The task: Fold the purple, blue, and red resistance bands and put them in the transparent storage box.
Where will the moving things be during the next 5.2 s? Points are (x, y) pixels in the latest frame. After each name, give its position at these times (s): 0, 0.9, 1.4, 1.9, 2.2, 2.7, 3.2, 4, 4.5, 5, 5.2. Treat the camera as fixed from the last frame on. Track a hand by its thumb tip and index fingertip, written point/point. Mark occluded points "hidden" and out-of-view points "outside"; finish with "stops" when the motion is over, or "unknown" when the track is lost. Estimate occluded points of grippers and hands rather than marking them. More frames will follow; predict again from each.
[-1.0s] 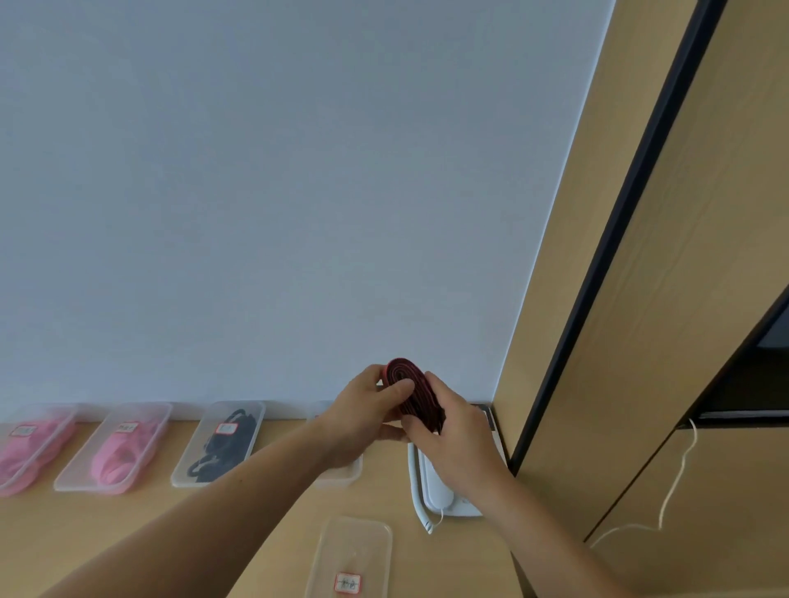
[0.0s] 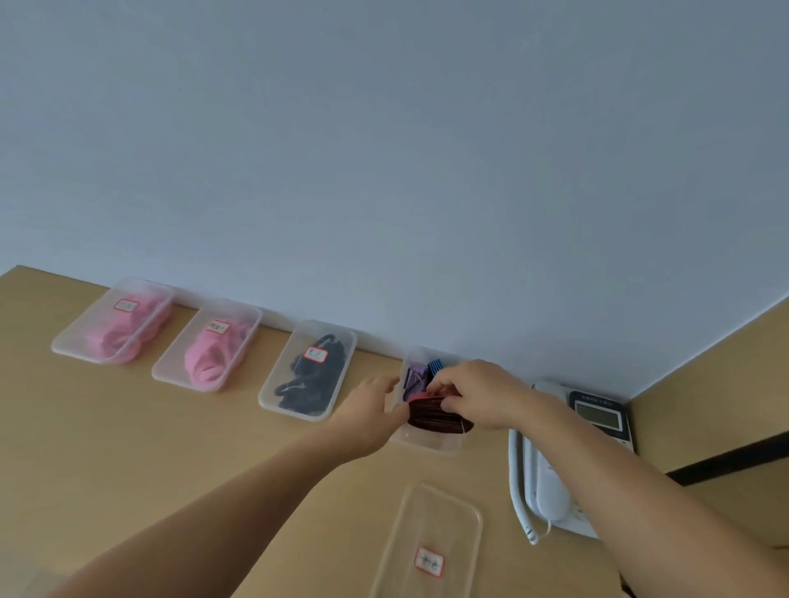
transparent box lid with label: (429, 552) (429, 552) (429, 552) (429, 552) (429, 552) (429, 552) (429, 552) (428, 563) (422, 557) (415, 509) (425, 449)
left hand: (404, 402)/(396, 376) (408, 416)/(409, 406) (409, 419)/(410, 407) (420, 408)/(413, 405) (418, 410)/(423, 357) (423, 406)/(426, 361) (424, 406)/(424, 368) (412, 535)/(411, 488) (394, 548)/(389, 518) (380, 480)/(382, 461) (391, 417)/(396, 424)
right hand: (442, 403)/(423, 392) (441, 419)/(429, 396) (445, 394)/(432, 397) (435, 390)/(443, 368) (440, 390)/(445, 369) (441, 405)/(448, 380) (441, 412)/(445, 388) (463, 547)/(478, 549) (443, 560)/(458, 558) (452, 503)/(456, 484) (463, 427)/(458, 428)

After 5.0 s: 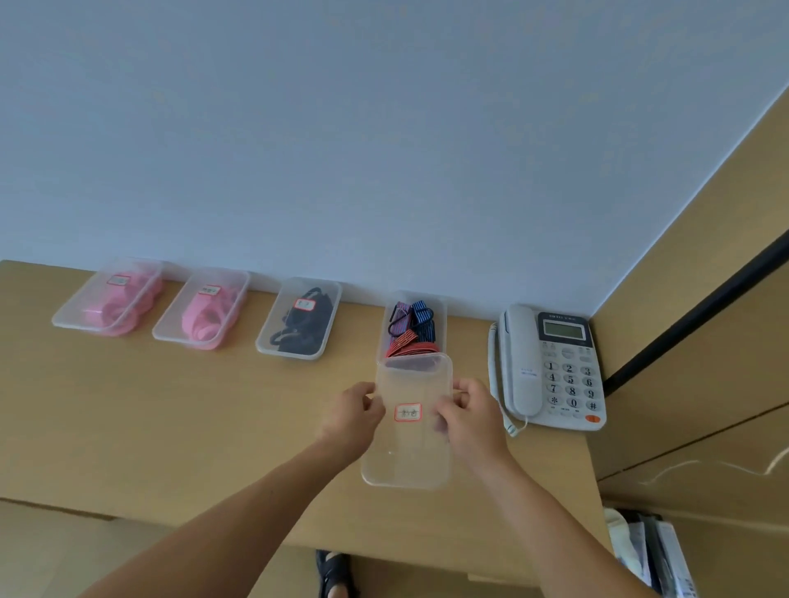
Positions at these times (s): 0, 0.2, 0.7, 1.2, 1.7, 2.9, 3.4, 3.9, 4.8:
transparent box lid with label: (408, 419) (412, 369) (415, 332) stops
left hand: (374, 397)/(374, 385) (378, 344)/(384, 352) (383, 313)/(383, 325) (381, 320)/(383, 322) (388, 310)/(384, 304) (435, 337)/(428, 301) (434, 329)/(427, 297) (434, 327)/(428, 297) (420, 324)/(403, 295)
right hand: (438, 404)/(441, 389) (442, 341)/(439, 343) (439, 301)/(438, 311) (444, 310)/(442, 316) (441, 316)/(442, 316) (440, 298)/(442, 307) (441, 332)/(440, 333) (436, 369)/(441, 367) (440, 337)/(439, 349)

